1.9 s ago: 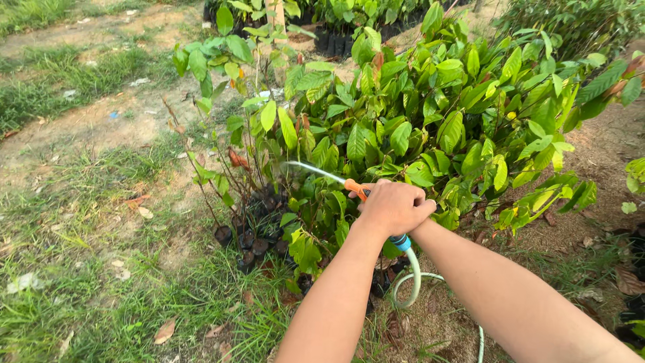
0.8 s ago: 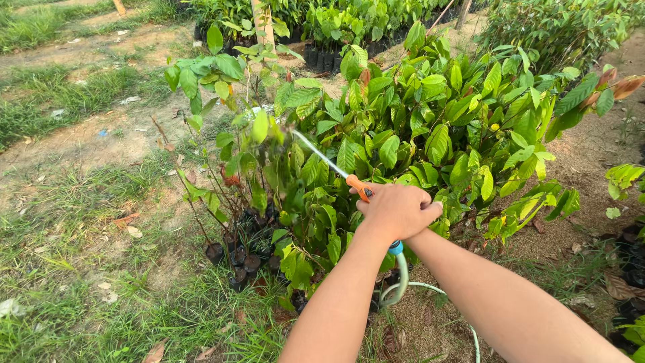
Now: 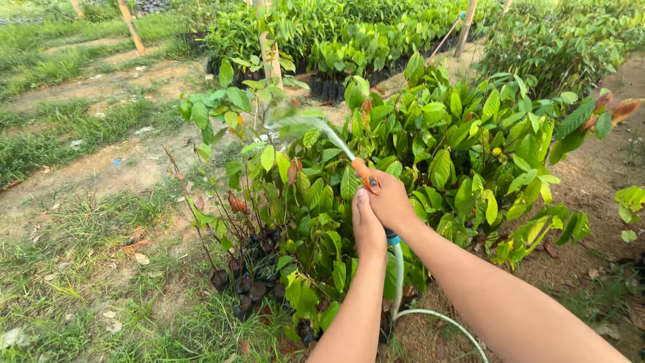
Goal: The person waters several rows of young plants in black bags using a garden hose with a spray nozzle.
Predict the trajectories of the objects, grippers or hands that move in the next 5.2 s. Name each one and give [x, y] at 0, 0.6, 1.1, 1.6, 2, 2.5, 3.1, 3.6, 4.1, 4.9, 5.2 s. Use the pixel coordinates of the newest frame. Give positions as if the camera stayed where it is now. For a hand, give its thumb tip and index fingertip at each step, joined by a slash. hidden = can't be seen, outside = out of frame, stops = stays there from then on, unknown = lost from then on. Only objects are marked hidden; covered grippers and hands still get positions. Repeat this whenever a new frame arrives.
orange spray nozzle: [369, 179] [367, 168] [361, 153] [327, 143] [313, 122] [323, 122] [407, 106] [481, 122] [509, 168] [525, 232] [519, 208]
pale green garden hose: [399, 279] [391, 268] [387, 263] [380, 246] [367, 231] [374, 230] [424, 237] [473, 257] [466, 288] [458, 344] [464, 307]
left hand: [360, 195]/[368, 186] [355, 185]/[363, 173] [346, 171]/[357, 157] [316, 151]/[327, 141] [295, 126]/[314, 115] [307, 126]/[324, 120] [387, 109]/[402, 105] [459, 123]/[472, 121] [489, 162]/[505, 170] [512, 221]/[526, 234] [515, 184]/[534, 192]
right hand: [362, 188]/[359, 170] [360, 175]/[357, 157] [352, 158]/[351, 150] [316, 152]/[316, 142] [302, 133]/[301, 122] [313, 133]/[315, 129] [394, 116]/[399, 118] [462, 128]/[465, 131] [491, 168]/[495, 164] [505, 230]/[517, 211] [518, 212]/[543, 188]

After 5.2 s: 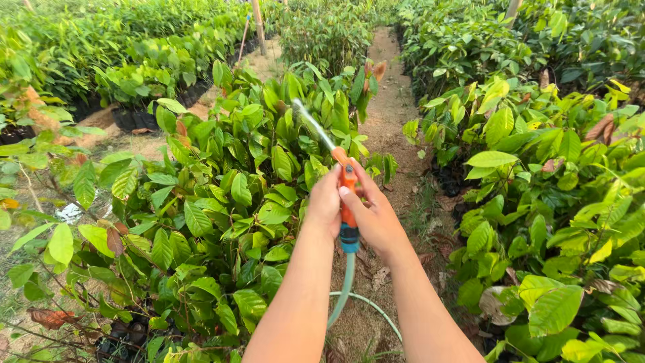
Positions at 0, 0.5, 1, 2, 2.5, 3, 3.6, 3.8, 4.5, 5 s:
orange spray nozzle: [347, 188] [384, 168] [453, 157] [522, 158] [513, 171] [509, 165] [463, 154] [444, 150] [433, 137] [449, 137]
pale green garden hose: [346, 288] [381, 276] [438, 268] [519, 267] [545, 287] [537, 279] [497, 265] [479, 261] [460, 244] [464, 244]
left hand: [336, 168]/[351, 169] [370, 151]/[389, 155] [468, 165]/[453, 162] [540, 167]/[522, 169] [537, 175]/[515, 178] [527, 171]/[513, 179] [473, 162]/[467, 167] [454, 158]/[449, 163] [442, 146]/[439, 153] [459, 146]/[457, 152]
right hand: [345, 194]/[353, 165] [397, 189]/[378, 206] [469, 185]/[437, 191] [540, 183]/[501, 194] [539, 191]/[505, 205] [532, 186]/[503, 205] [487, 174]/[460, 194] [467, 171]/[444, 193] [454, 157]/[430, 179] [466, 161]/[440, 171]

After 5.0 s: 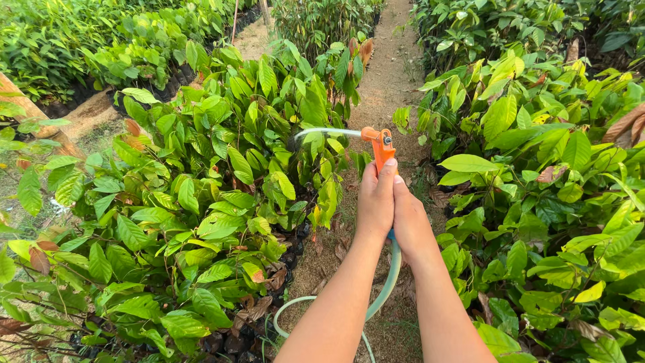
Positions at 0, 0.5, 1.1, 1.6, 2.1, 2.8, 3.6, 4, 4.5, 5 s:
orange spray nozzle: [383, 149] [383, 155] [375, 151] [363, 151] [363, 150] [365, 151] [395, 112] [377, 97] [367, 90] [381, 42]
pale green garden hose: [390, 281] [392, 286] [387, 282] [380, 280] [378, 277] [382, 273] [396, 224] [416, 179] [401, 155] [424, 131]
left hand: [390, 162]/[396, 165] [391, 169]/[395, 167] [382, 164]/[389, 168] [370, 161]/[377, 164] [369, 162]/[376, 164] [372, 163]/[378, 162] [382, 159]/[380, 151] [422, 180]/[425, 189] [408, 155]/[412, 167] [428, 145]/[427, 156]
right hand: [400, 180]/[376, 188] [400, 186]/[377, 191] [391, 180]/[368, 187] [382, 179]/[360, 187] [380, 177]/[358, 192] [382, 179]/[361, 196] [411, 122]/[386, 143] [385, 92]/[372, 91] [351, 86]/[348, 87] [364, 38]/[364, 40]

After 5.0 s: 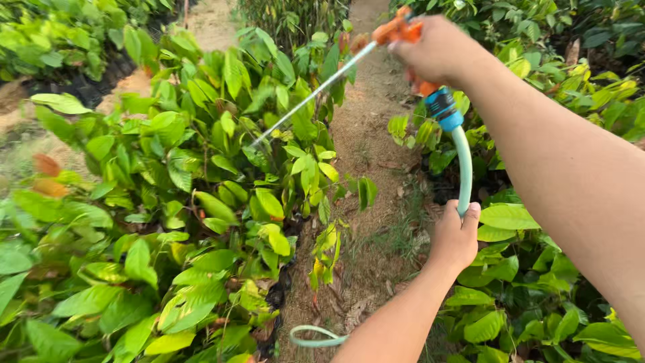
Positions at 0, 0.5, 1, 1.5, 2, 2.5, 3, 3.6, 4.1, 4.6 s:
orange spray nozzle: [417, 55] [422, 29] [413, 8] outside [398, 13] [428, 43] outside [451, 50] [454, 53] [451, 40]
pale green garden hose: [465, 182] [459, 138] [444, 107] [451, 84] [433, 92] [415, 97] [428, 54] [429, 103] [433, 92] [418, 82]
left hand: [475, 204]/[468, 214] [471, 149]/[466, 174] [453, 112]/[452, 131] [462, 87]/[463, 102] [442, 91]/[442, 104] [431, 56]/[429, 54] outside [444, 40]/[448, 51] [447, 50]/[452, 59] [441, 38]/[446, 44]
right hand: [392, 49]/[389, 50] [407, 28]/[401, 22] [399, 6]/[392, 0] outside [392, 18]/[391, 14] [419, 33]/[422, 33] outside [443, 47]/[444, 47] [449, 51]/[451, 51] [444, 45]/[445, 46]

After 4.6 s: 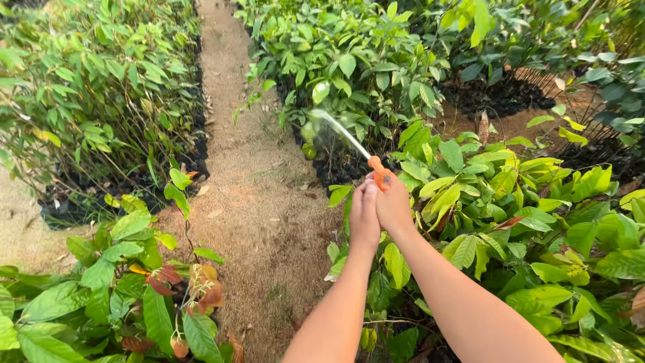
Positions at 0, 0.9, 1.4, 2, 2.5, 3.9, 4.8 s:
orange spray nozzle: [383, 178] [293, 165] [280, 174] [290, 180] [295, 185] [291, 113] [307, 142]
pale green garden hose: [354, 301] [287, 259] [271, 272] [278, 282] [286, 288] [300, 228] [304, 233]
left hand: [369, 189]/[374, 184] [275, 174]/[295, 170] [266, 171]/[274, 170] [288, 173]/[290, 172] [292, 180]/[298, 182] [288, 109]/[289, 104] [315, 146]/[301, 137]
right hand: [371, 186]/[372, 182] [283, 169]/[287, 164] [271, 175]/[275, 173] [283, 183]/[289, 182] [284, 190]/[292, 185] [280, 122]/[285, 115] [295, 152]/[296, 144]

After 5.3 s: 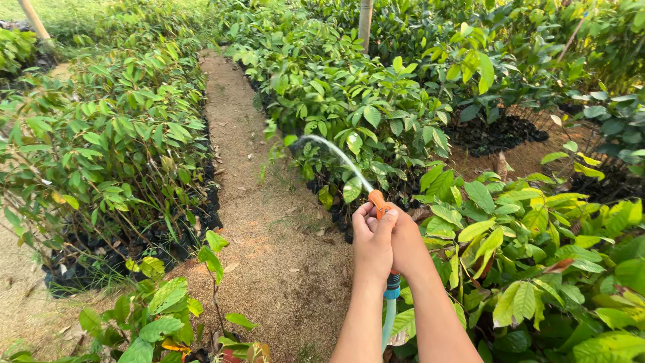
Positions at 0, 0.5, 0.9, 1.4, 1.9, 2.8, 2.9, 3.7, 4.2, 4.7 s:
orange spray nozzle: [382, 210] [424, 227] [445, 233] [440, 236] [438, 231] [412, 230] [414, 230] [420, 227] stops
pale green garden hose: [389, 322] [426, 352] [439, 353] outside [419, 350] [407, 355] [407, 352] [400, 344] [400, 348] [400, 341]
left hand: [392, 211]/[375, 203] [434, 226]/[418, 220] [459, 238]/[437, 228] [450, 234]/[433, 230] [439, 232]/[441, 226] [416, 233]/[410, 230] [416, 233]/[413, 228] [413, 230]/[419, 228] stops
right hand: [368, 221]/[369, 213] [411, 238]/[413, 235] [435, 245]/[433, 242] [428, 245]/[425, 244] [428, 237]/[432, 233] [401, 238]/[407, 231] [403, 238]/[409, 232] [406, 234]/[416, 230] stops

